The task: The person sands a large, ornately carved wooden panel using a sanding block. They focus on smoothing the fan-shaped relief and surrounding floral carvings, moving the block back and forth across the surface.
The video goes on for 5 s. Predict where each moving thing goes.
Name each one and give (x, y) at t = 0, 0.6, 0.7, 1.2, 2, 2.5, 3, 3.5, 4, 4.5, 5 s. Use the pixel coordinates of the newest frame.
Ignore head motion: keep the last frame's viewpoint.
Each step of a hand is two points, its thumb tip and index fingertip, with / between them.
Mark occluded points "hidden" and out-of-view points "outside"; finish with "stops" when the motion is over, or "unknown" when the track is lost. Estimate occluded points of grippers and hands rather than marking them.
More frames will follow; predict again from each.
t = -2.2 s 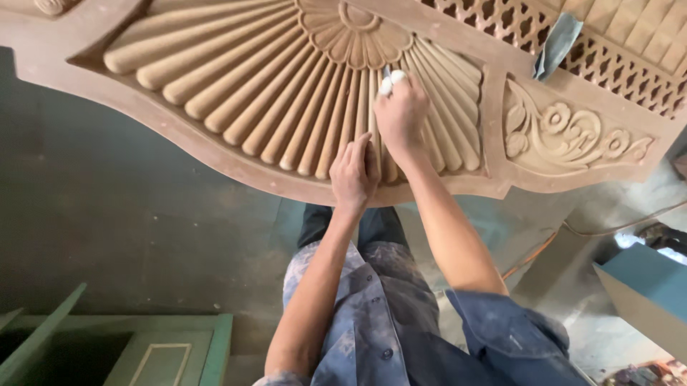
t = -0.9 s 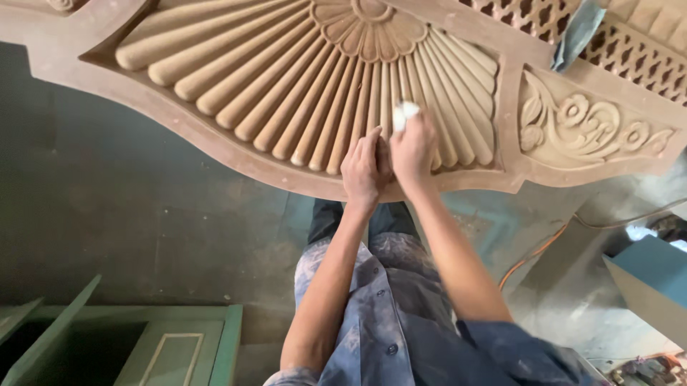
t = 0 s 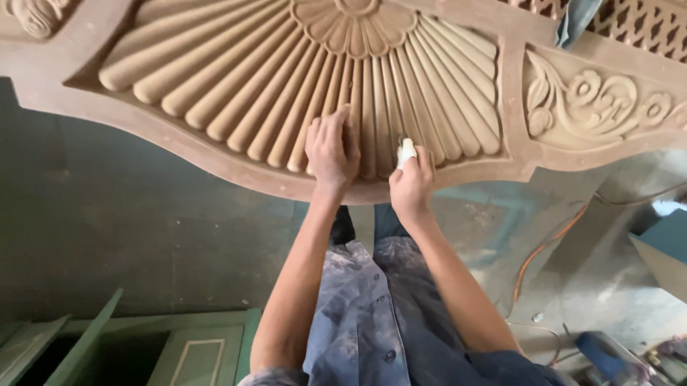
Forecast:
small folded gray sandpaper piece: (403, 143) (387, 80) (386, 66) (416, 160) (411, 151) (405, 143) (413, 156) (398, 104) (397, 102) (413, 156) (469, 159)
left hand: (344, 119)/(344, 102) (341, 117)/(340, 98) (342, 117)/(341, 99) (343, 118)/(341, 99) (344, 112)/(341, 96) (346, 121)/(343, 102) (344, 114)/(342, 95) (347, 116)/(344, 100) (345, 121)/(344, 102) (350, 132)/(345, 101) (355, 126)/(351, 108)
right hand: (399, 151)/(400, 122) (386, 113)/(391, 94) (386, 104)/(388, 84) (409, 155)/(419, 144) (413, 156)/(419, 146) (407, 154)/(407, 144) (414, 164)/(415, 153) (400, 110)/(399, 97) (398, 114)/(397, 96) (411, 166)/(413, 137) (455, 134)/(455, 117)

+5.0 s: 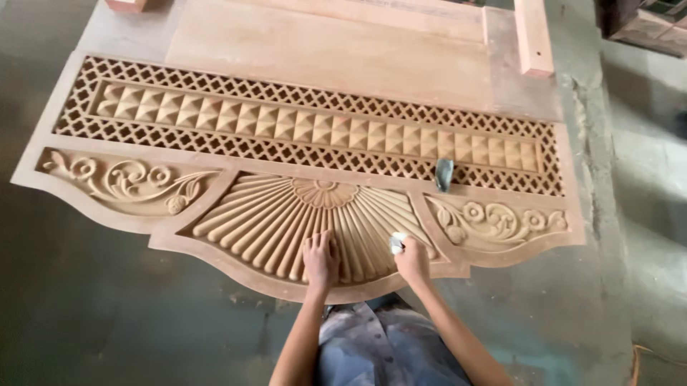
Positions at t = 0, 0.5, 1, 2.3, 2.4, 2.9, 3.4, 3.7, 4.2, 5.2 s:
small folded gray sandpaper piece: (396, 243) (421, 200) (421, 200) hidden hidden hidden hidden hidden hidden hidden
left hand: (334, 241)/(331, 232) (345, 245)/(339, 241) outside unknown
right hand: (402, 246)/(399, 237) (412, 179)/(425, 161) (339, 254)/(331, 229) (25, 367)/(13, 350) outside outside outside outside outside outside

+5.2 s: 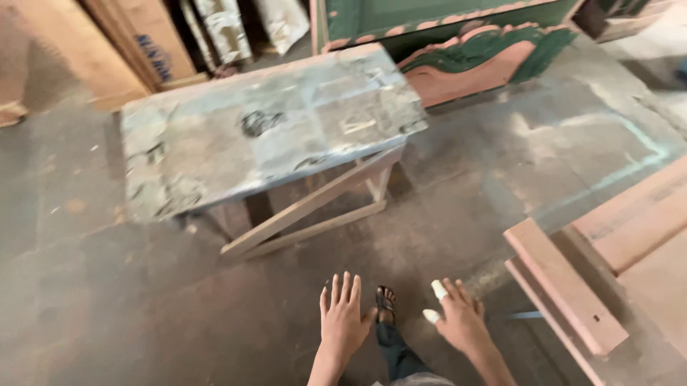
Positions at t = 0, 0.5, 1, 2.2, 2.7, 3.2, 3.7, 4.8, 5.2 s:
left hand: (374, 312)/(353, 277) (460, 185)/(454, 157) (518, 114)/(517, 98) (667, 47)/(668, 33) outside outside outside outside outside
right hand: (431, 315)/(439, 287) (483, 190)/(497, 178) (553, 123)/(572, 122) outside outside outside outside outside outside

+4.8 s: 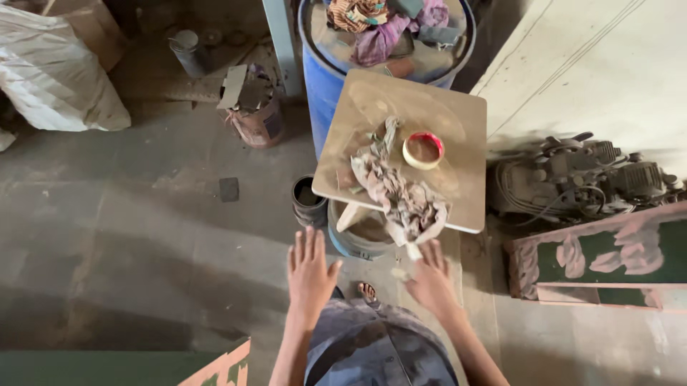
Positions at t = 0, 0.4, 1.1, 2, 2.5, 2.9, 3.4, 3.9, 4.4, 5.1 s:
dark green sandpaper pad: (406, 5) (406, 5) (406, 5) outside (289, 73) (223, 233) outside outside outside hidden
left hand: (338, 262)/(318, 231) (283, 134)/(271, 106) (385, 41)/(389, 25) outside (296, 62)/(279, 61) (207, 249)/(206, 247) outside outside unknown
right hand: (407, 281)/(415, 258) (501, 209)/(533, 209) (383, 158)/(426, 130) (400, 89)/(438, 66) (305, 59)/(296, 39) (232, 223)/(206, 222) outside outside outside unknown

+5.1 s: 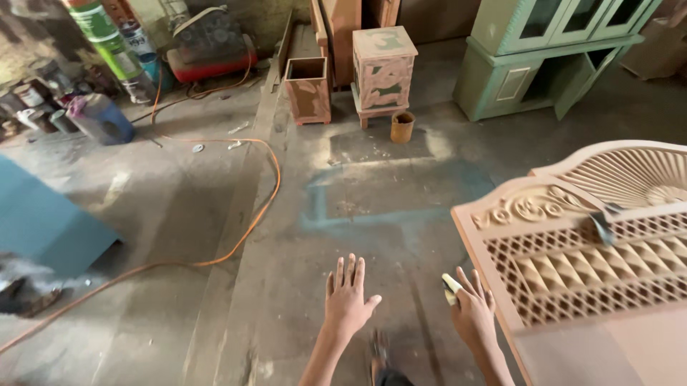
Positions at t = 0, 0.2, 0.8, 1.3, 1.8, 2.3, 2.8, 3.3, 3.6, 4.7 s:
dark green sandpaper pad: (452, 291) (439, 237) (462, 109) (525, 85) (604, 86) (618, 80) (630, 98) (618, 174) (644, 162) (636, 171)
left hand: (377, 298)/(359, 258) (377, 229)/(364, 199) (425, 105)/(423, 83) (499, 74)/(512, 59) (583, 78)/(598, 76) (606, 90)/(602, 93) (616, 107)/(614, 111) (642, 172)/(661, 178) (645, 180)/(661, 186) (652, 174)/(656, 182)
right hand: (459, 301)/(453, 285) (443, 246)/(442, 238) (464, 121)/(464, 112) (523, 93)/(533, 91) (609, 93)/(612, 97) (613, 89)/(612, 93) (619, 108)/(620, 111) (601, 180)/(606, 184) (625, 175)/(634, 178) (623, 182)/(622, 187)

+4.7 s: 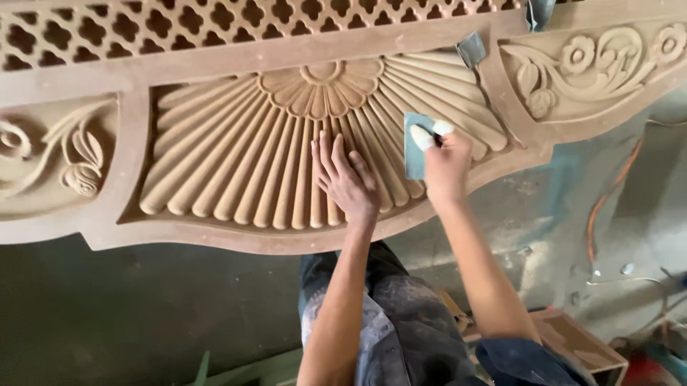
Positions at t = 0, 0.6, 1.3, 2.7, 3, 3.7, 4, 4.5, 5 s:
dark green sandpaper pad: (416, 145) (392, 136) (401, 151) (415, 147) (392, 131) (408, 132) (416, 152) (412, 140) (400, 133)
left hand: (351, 153)/(336, 138) (352, 156)/(340, 136) (346, 151)/(330, 127) stops
right hand: (411, 135)/(411, 126) (404, 167)/(404, 147) (401, 169)/(404, 153) (375, 166)/(406, 142) (366, 158)/(392, 131) (397, 169)/(414, 135) (415, 180)/(428, 148) (411, 159)/(412, 135) (405, 153)/(407, 131)

